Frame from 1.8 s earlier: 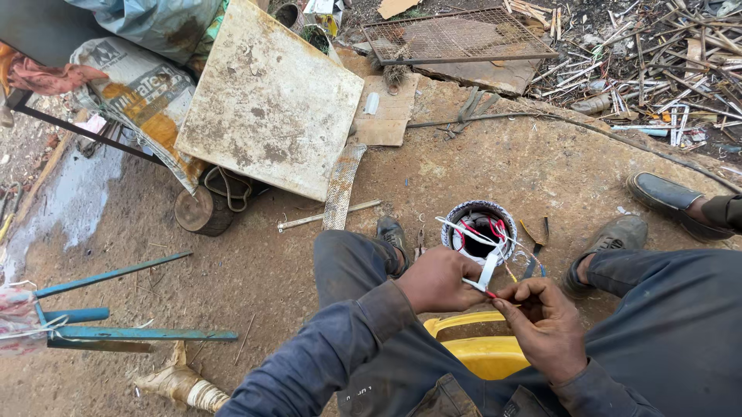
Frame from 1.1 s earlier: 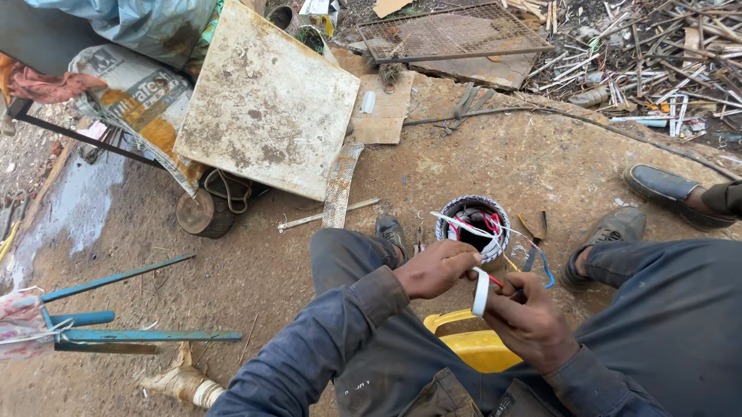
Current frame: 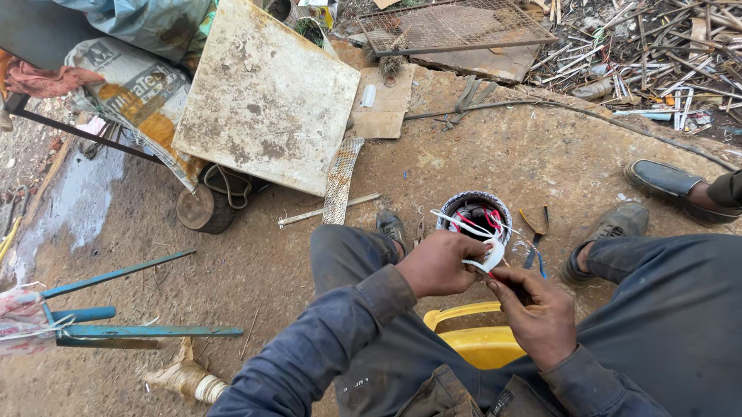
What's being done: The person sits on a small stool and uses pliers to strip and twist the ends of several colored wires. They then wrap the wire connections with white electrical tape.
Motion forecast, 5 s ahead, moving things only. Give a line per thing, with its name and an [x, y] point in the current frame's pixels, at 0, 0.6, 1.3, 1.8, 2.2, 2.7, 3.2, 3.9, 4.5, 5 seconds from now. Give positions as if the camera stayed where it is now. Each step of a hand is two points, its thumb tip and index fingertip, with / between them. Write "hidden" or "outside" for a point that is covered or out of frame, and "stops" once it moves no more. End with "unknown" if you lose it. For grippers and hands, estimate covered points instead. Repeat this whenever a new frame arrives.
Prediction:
white electrical tape roll: [493, 256] [458, 260] [445, 271] [438, 278] [457, 286] [450, 285] [448, 297] [465, 204] [489, 230] [467, 196]
bundle of colored wires: [492, 276] [491, 275] [482, 294] [488, 289] [509, 294] [509, 289] [522, 290] [518, 244] [519, 245] [517, 234]
left hand: [479, 275]/[482, 259] [482, 296]/[485, 278] [485, 310]/[498, 310] [467, 297]/[454, 293] [471, 305]/[460, 300] [462, 301]/[449, 300] [463, 319]/[452, 313] [472, 222]/[471, 206] [481, 252]/[486, 243] [478, 216]/[469, 212]
right hand: [497, 287]/[500, 271] [502, 284]/[498, 271] [485, 303]/[485, 294] [490, 299]/[492, 285] [496, 291]/[509, 278] [502, 303]/[505, 287] [518, 286]/[526, 289] [521, 248]/[503, 239] [521, 248]/[517, 254] [514, 256]/[507, 229]

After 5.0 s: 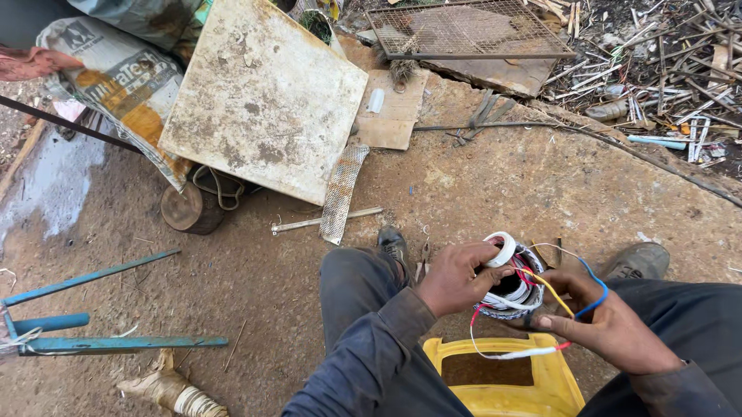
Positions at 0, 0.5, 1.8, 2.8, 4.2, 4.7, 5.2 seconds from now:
white electrical tape roll: [499, 249] [507, 275] [487, 262] [504, 311] [509, 310] [517, 320] [519, 319]
bundle of colored wires: [552, 297] [545, 312] [532, 290] [521, 305] [528, 307] [523, 314] [533, 302]
left hand: [511, 275]/[499, 267] [514, 299]/[511, 289] [504, 281]/[504, 274] [507, 324]/[525, 317] [509, 319]/[531, 316] [509, 327]/[527, 327] [512, 334]/[534, 329]
right hand: [545, 317]/[536, 284] [533, 329]/[547, 318] [540, 328]/[549, 271] [531, 318]/[523, 296] [539, 315]/[543, 295] [523, 338]/[526, 310] [539, 314]/[532, 294]

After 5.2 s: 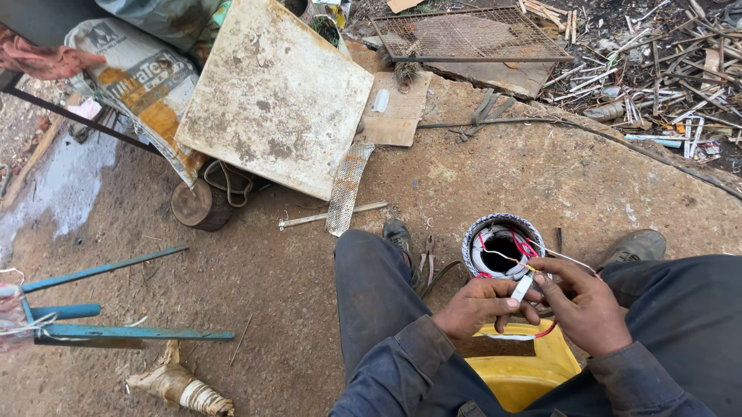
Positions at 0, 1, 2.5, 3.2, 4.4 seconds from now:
white electrical tape roll: [522, 288] [526, 284] [519, 271] [517, 280] [528, 283]
left hand: [515, 301]/[535, 297] [506, 283]/[512, 272] [503, 280]/[518, 269] [503, 264]/[506, 257] [525, 307]/[533, 264]
right hand: [540, 284]/[533, 267] [540, 284]/[531, 248] [514, 251]/[511, 274] [538, 269]/[535, 283] [536, 260]/[536, 254]

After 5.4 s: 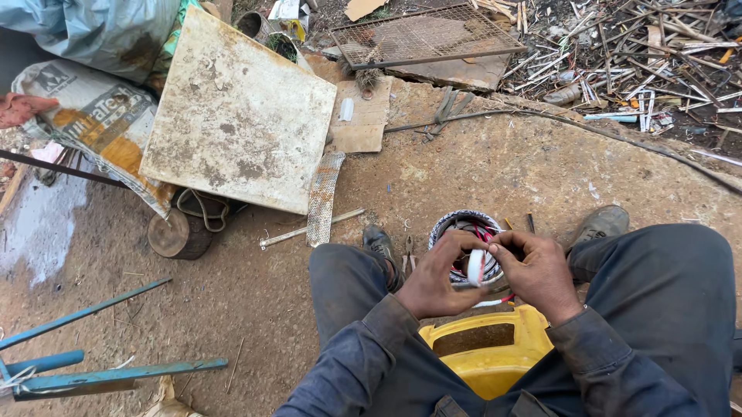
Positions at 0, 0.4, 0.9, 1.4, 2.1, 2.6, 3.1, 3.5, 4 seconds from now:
white electrical tape roll: [477, 266] [482, 233] [466, 236] [478, 233] [484, 259] [482, 233] [470, 253] [474, 231] [461, 233]
left hand: [486, 288]/[480, 250] [477, 245]/[468, 219] [481, 258]/[478, 229] [483, 254]/[466, 222] [491, 278]/[484, 240] [479, 252]/[474, 220] [487, 276]/[479, 235] [481, 250]/[464, 225] [481, 245]/[479, 234]

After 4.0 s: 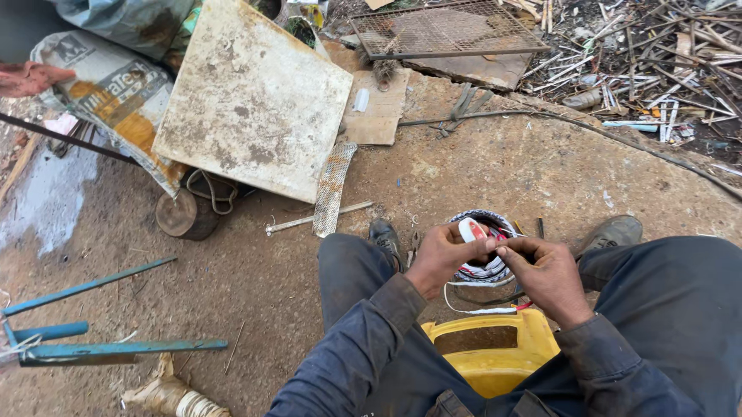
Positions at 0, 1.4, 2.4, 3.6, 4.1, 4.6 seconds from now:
white electrical tape roll: [473, 235] [479, 245] [477, 239] [496, 238] [485, 248] [489, 236]
bundle of colored wires: [501, 247] [493, 258] [499, 257] [512, 257] [516, 249] [507, 255]
left hand: [494, 249]/[492, 237] [484, 273]/[474, 246] [484, 262]/[470, 232] [500, 257]/[491, 224] [499, 266]/[495, 234] [499, 252]/[491, 226]
right hand: [502, 251]/[500, 247] [495, 260]/[491, 254] [499, 256]/[496, 253] [518, 258]/[514, 250] [519, 245]/[515, 244] [511, 254]/[510, 249]

